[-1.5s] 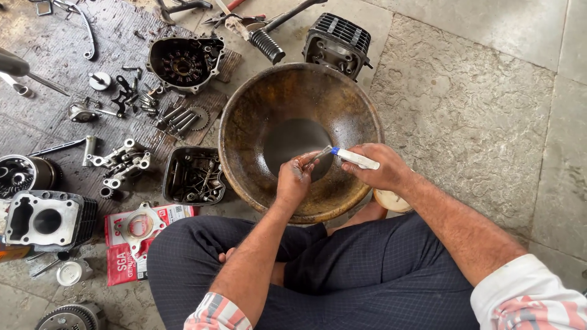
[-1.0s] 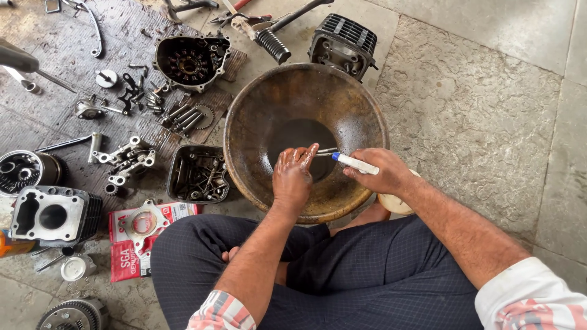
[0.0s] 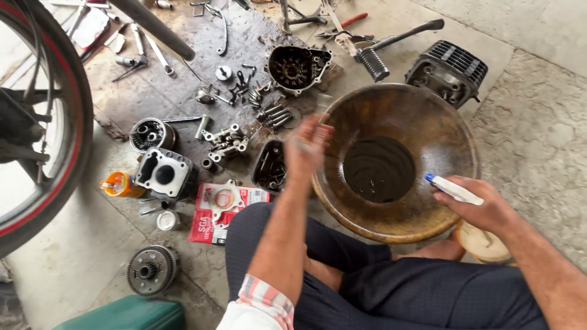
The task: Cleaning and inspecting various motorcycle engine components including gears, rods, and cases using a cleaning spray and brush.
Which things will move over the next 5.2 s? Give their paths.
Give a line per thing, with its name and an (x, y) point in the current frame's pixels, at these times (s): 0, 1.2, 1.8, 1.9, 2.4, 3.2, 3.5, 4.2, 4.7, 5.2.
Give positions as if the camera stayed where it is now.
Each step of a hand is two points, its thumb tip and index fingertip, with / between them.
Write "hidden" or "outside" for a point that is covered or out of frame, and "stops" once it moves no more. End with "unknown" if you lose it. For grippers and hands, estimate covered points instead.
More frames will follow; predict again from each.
spray bottle with white and blue trigger head: (460, 193) (476, 196) (478, 194) (477, 194) (469, 198) (442, 201) (444, 201) (443, 201) (463, 200) (466, 203)
pair of thin steel rods: (310, 142) (258, 128) (253, 120) stops
small metal nut: hidden hidden hidden hidden (329, 151) (406, 182) (408, 183) (405, 184) hidden hidden
left hand: (325, 130)/(324, 113) (266, 119)/(260, 114) (287, 153)/(283, 155) (284, 150)/(284, 155) (324, 152)/(329, 145) (404, 182)/(412, 176) (405, 180)/(412, 177) (407, 184)/(412, 179) (272, 108)/(277, 106) (255, 118)/(255, 121)
right hand: (436, 197)/(436, 186) (447, 202)/(449, 192) (451, 200)/(451, 189) (451, 201)/(451, 189) (442, 204)/(437, 187) (422, 205)/(420, 190) (424, 206)/(422, 193) (422, 204)/(422, 191) (438, 204)/(437, 193) (436, 206)/(437, 197)

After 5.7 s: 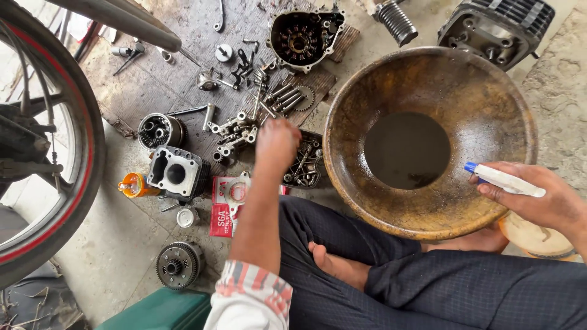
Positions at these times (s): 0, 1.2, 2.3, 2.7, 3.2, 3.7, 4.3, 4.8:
spray bottle with white and blue trigger head: (512, 183) (508, 183) (474, 188) (473, 184) (480, 182) (494, 176) (507, 182) (508, 177)
small metal nut: hidden (355, 151) (428, 170) (426, 169) (414, 157) hidden hidden hidden
left hand: (295, 136)/(299, 136) (343, 149)/(349, 137) (422, 163)/(428, 168) (423, 165)/(431, 166) (415, 157)/(416, 146) (285, 80)/(295, 73) (264, 94)/(258, 86) (290, 137)/(294, 137)
right hand: (476, 190)/(475, 176) (480, 194)/(470, 175) (449, 198)/(445, 180) (450, 193)/(450, 180) (454, 190)/(456, 178) (463, 183)/(463, 169) (474, 189)/(474, 173) (478, 186)/(477, 169)

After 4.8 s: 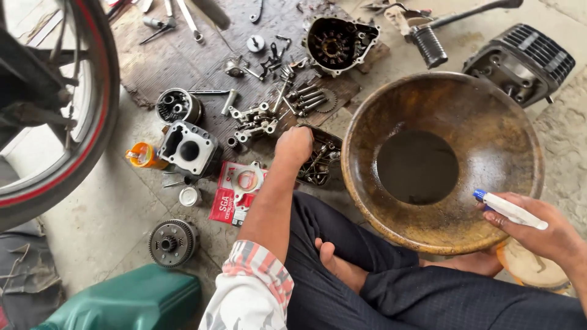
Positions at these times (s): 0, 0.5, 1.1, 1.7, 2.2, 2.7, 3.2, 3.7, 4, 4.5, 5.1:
spray bottle with white and blue trigger head: (517, 214) (511, 205) (510, 208) (514, 207) (513, 210) (524, 205) (557, 194) outside outside outside outside
grey metal valve cover: (318, 157) (318, 157) (312, 150) (307, 103) (296, 93) (285, 88) (329, 105) (343, 152) (360, 174) (367, 179) (367, 179)
large round brown basin: (441, 163) (441, 163) (441, 163) (441, 163) (441, 163) (441, 163) (441, 163) (465, 182) (462, 186) (461, 185) (485, 180)
bunch of loose bolts and nuts: (317, 164) (317, 164) (323, 152) hidden hidden (308, 122) stops
left hand: (305, 141)/(309, 141) (307, 146)/(306, 149) (318, 187)/(312, 176) (272, 95)/(284, 92) (258, 100)/(272, 92) (250, 98)/(253, 89) (321, 112)/(327, 120) (365, 163)/(358, 160) (367, 212)/(376, 200) (332, 116)/(333, 113) (329, 98)/(327, 99)
right hand: (487, 218)/(487, 201) (478, 210)/(483, 192) (485, 215)/(482, 199) (486, 213)/(484, 199) (483, 216)/(483, 200) (494, 211)/(492, 195) (524, 205)/(521, 193) (558, 219)/(561, 206) (558, 220)/(561, 208) (586, 213)/(586, 203) outside

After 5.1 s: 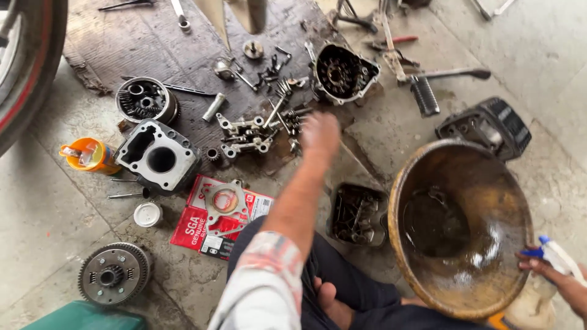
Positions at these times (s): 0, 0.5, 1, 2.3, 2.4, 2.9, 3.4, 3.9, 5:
spray bottle with white and blue trigger head: (561, 259) (556, 257) (552, 254) (551, 254) (543, 251) (529, 268) (507, 270) (486, 260) (507, 258)
grey metal valve cover: (359, 215) (359, 215) (359, 215) (326, 168) (333, 163) (444, 203) (459, 216) (469, 223) (477, 235)
large round brown basin: (460, 228) (457, 224) (454, 220) (453, 223) (443, 220) (453, 209) stops
bunch of loose bolts and nuts: (295, 139) (295, 139) (295, 139) hidden hidden hidden (364, 158) stops
left hand: (330, 126)/(325, 126) (293, 134)/(292, 135) (293, 132)/(291, 131) (305, 173)/(303, 167) (309, 169)/(305, 161) (417, 206)/(414, 189) (442, 223)/(433, 198) (453, 233)/(434, 196) (469, 248)/(451, 209)

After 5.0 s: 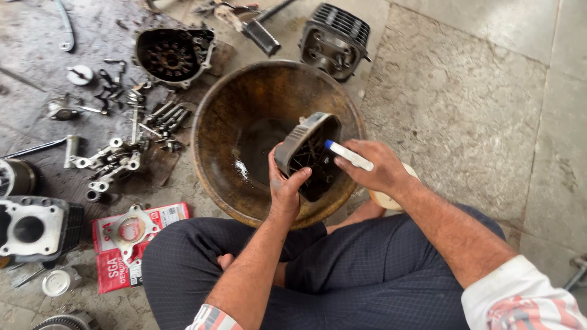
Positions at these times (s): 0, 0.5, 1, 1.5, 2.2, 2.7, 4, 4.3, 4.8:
spray bottle with white and blue trigger head: (353, 158) (349, 155) (360, 135) (321, 146) (320, 136) (314, 126) (313, 134) stops
left hand: (307, 170)/(288, 141) (307, 175)/(287, 144) (323, 189)/(282, 155) (300, 190)/(284, 155) (299, 189)/(290, 157) (300, 184)/(291, 153) (303, 188)/(288, 149) (305, 187)/(281, 147) (302, 187)/(275, 146)
right hand: (337, 162)/(342, 150) (338, 160)/(340, 149) (341, 142)/(342, 136) (313, 158)/(320, 152) (320, 147)/(319, 141) (318, 143)/(315, 135) (314, 149)/(313, 141) (312, 147)/(313, 140) (309, 145)/(314, 143)

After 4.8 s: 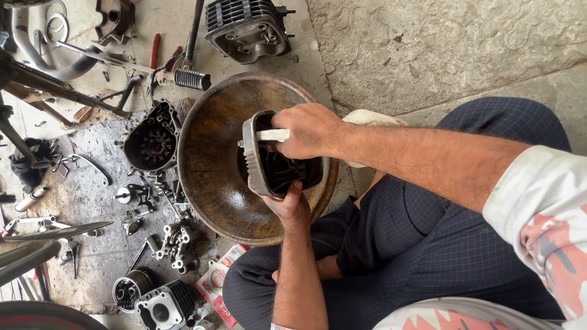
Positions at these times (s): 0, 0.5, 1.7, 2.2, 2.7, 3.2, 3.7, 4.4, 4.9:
spray bottle with white and blue trigger head: (274, 135) (282, 155) (284, 171) (290, 185) (292, 184) (297, 188) (300, 192) (303, 188) (304, 176)
grey metal valve cover: (282, 158) (268, 158) (273, 153) (264, 154) (265, 151) (254, 159) (251, 164) (246, 167) (243, 172)
left hand: (299, 184)/(259, 165) (278, 188)/(261, 165) (271, 185)/(245, 165) (251, 188)/(238, 168) (255, 187)/(233, 169) (247, 195)/(226, 175) (244, 200)/(232, 176) (245, 204)/(221, 184) (247, 207)/(208, 197)
right hand: (279, 147)/(285, 139) (281, 168)/(287, 157) (282, 191)/(279, 173) (289, 196)/(286, 183) (291, 194)/(293, 178) (294, 198)/(296, 181) (298, 201)/(297, 184) (300, 196)/(302, 179) (309, 180)/(308, 170)

